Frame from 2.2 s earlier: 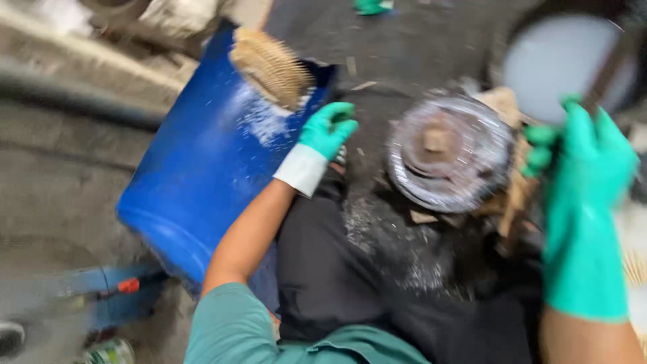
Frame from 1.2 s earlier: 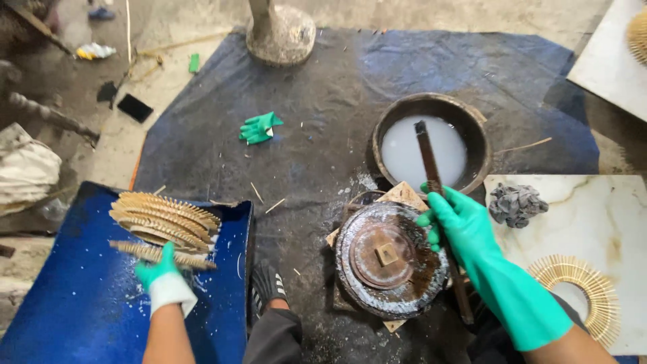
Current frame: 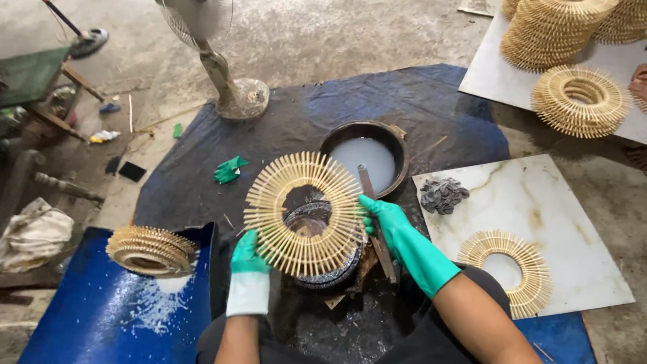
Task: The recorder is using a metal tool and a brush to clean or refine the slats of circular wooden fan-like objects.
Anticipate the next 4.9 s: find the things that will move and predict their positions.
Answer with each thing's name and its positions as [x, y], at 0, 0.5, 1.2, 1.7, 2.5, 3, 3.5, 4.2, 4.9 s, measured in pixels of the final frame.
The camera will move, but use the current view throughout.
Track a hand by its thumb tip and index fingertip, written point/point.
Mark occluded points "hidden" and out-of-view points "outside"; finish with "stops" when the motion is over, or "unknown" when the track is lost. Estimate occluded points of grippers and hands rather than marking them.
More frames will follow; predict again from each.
long flat metal bar tool: [377, 222] [384, 219] [383, 222] [381, 221] [394, 215] [390, 270] [369, 284] stops
circular spoked bamboo ring: [305, 212] [313, 211] [313, 217] [312, 218] [326, 213] [320, 205] [315, 207] [315, 208] [321, 206]
left hand: [252, 234]/[259, 225] [261, 230]/[271, 222] [274, 239]/[272, 228] [275, 241]/[272, 228] [293, 241]/[288, 231] [292, 236]/[286, 227] [290, 238]/[283, 229] stops
right hand: [363, 197]/[360, 208] [370, 200]/[370, 203] [370, 205]/[368, 207] [369, 204]/[365, 208] [382, 207]/[382, 210] [381, 243]/[384, 233] [354, 274]/[347, 255] [354, 272]/[347, 254] [354, 272]/[344, 258]

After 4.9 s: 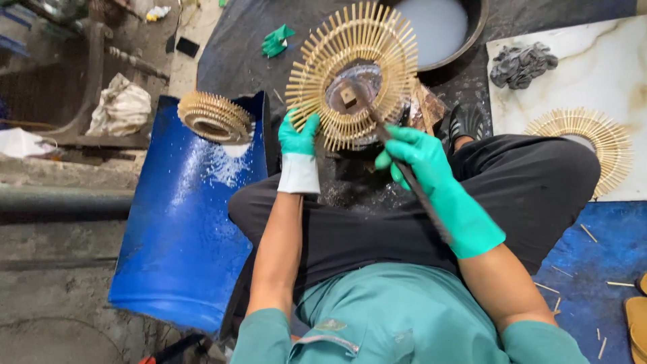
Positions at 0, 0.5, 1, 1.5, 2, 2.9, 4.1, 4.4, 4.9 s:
long flat metal bar tool: [399, 162] [393, 169] [398, 176] [396, 170] [404, 176] [403, 171] [401, 166] [403, 178] [399, 178]

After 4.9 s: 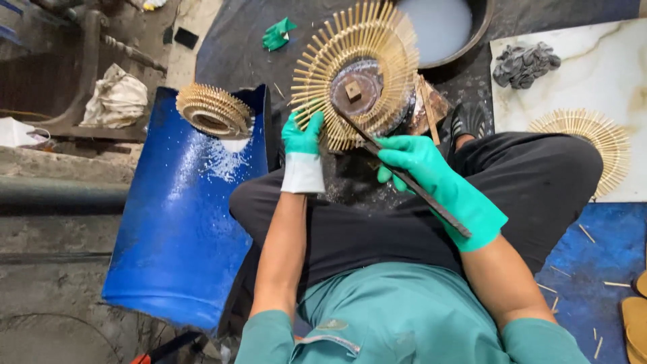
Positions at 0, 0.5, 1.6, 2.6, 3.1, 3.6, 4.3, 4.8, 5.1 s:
circular spoked bamboo ring: [355, 76] [356, 75] [353, 73] [354, 83] [357, 83] [346, 74] [356, 67] [352, 62] [357, 67]

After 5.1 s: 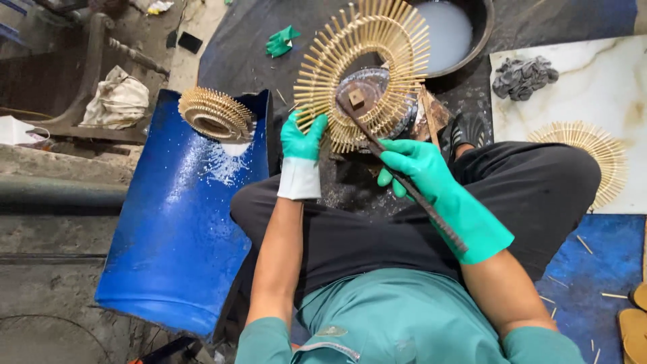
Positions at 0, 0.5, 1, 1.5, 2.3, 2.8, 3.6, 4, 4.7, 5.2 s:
long flat metal bar tool: [401, 175] [412, 182] [410, 183] [407, 171] [404, 170] [406, 179] [409, 167] [405, 178] [414, 190] [413, 163]
circular spoked bamboo ring: [362, 74] [357, 74] [364, 77] [357, 66] [366, 79] [364, 77] [359, 79] [361, 79] [358, 85] [343, 83]
left hand: [323, 117]/[313, 104] [323, 119]/[313, 109] [325, 119]/[317, 107] [322, 116]/[312, 103] [331, 117]/[317, 99] [324, 117]/[314, 107] [325, 120]/[314, 107] [324, 119]/[314, 107] [320, 121]/[309, 109] [309, 122]/[298, 110]
right hand: [386, 154]/[376, 143] [395, 146]/[387, 138] [391, 152]/[382, 143] [392, 144]/[381, 132] [391, 145]/[380, 137] [394, 151]/[385, 140] [396, 145]/[389, 132] [389, 155]/[381, 150] [387, 159]/[376, 148] [408, 144]/[399, 132]

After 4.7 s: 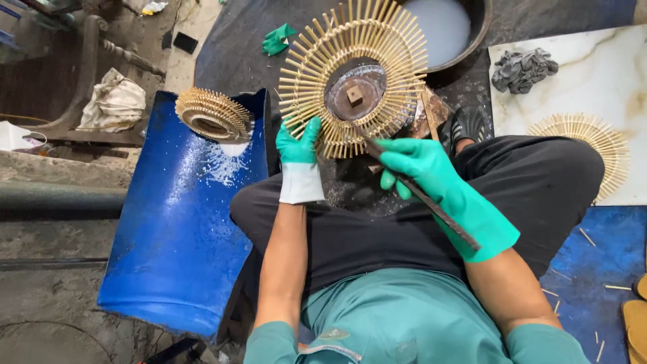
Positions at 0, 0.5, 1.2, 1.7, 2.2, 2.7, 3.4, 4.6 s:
long flat metal bar tool: [412, 184] [411, 157] [440, 124] [415, 115] [407, 98] [415, 105] [460, 104] [443, 175]
circular spoked bamboo ring: [353, 79] [337, 78] [359, 119] [354, 128] [356, 121] [356, 115] [361, 114] [368, 128]
left hand: [315, 117]/[303, 106] [304, 119]/[293, 107] [343, 147]/[350, 134] [321, 164]/[305, 155] [324, 154]/[310, 146] [372, 140]/[364, 108] [376, 138]/[350, 105] [375, 150]/[371, 120]
right hand: [385, 153]/[373, 143] [405, 138]/[396, 125] [425, 97]/[421, 111] [398, 114]/[401, 116] [384, 107]/[391, 106] [392, 107]/[400, 104] [454, 84]/[447, 101] [442, 153]/[435, 151]

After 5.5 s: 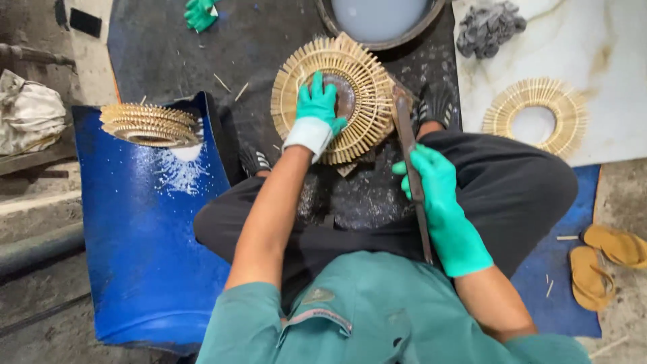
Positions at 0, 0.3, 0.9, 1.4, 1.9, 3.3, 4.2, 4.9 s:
long flat metal bar tool: [416, 180] [412, 183] [413, 181] [412, 173] [412, 171] [402, 163] [409, 178] [390, 160]
circular spoked bamboo ring: [333, 99] [330, 103] [334, 110] [327, 107] [329, 108] [320, 109] [327, 105] [318, 108]
left hand: [343, 124]/[333, 88] [346, 124]/[335, 92] [352, 129]/[324, 92] [344, 124]/[316, 96] [344, 128]/[317, 95] [331, 130]/[321, 97] [352, 116]/[313, 99] [337, 131]/[302, 96]
right hand: [412, 155]/[405, 147] [413, 153]/[407, 148] [412, 154]/[406, 148] [407, 148]/[401, 142] [407, 145]/[401, 141] [398, 139]/[395, 133] [403, 150]/[398, 147] [379, 135]/[374, 129]

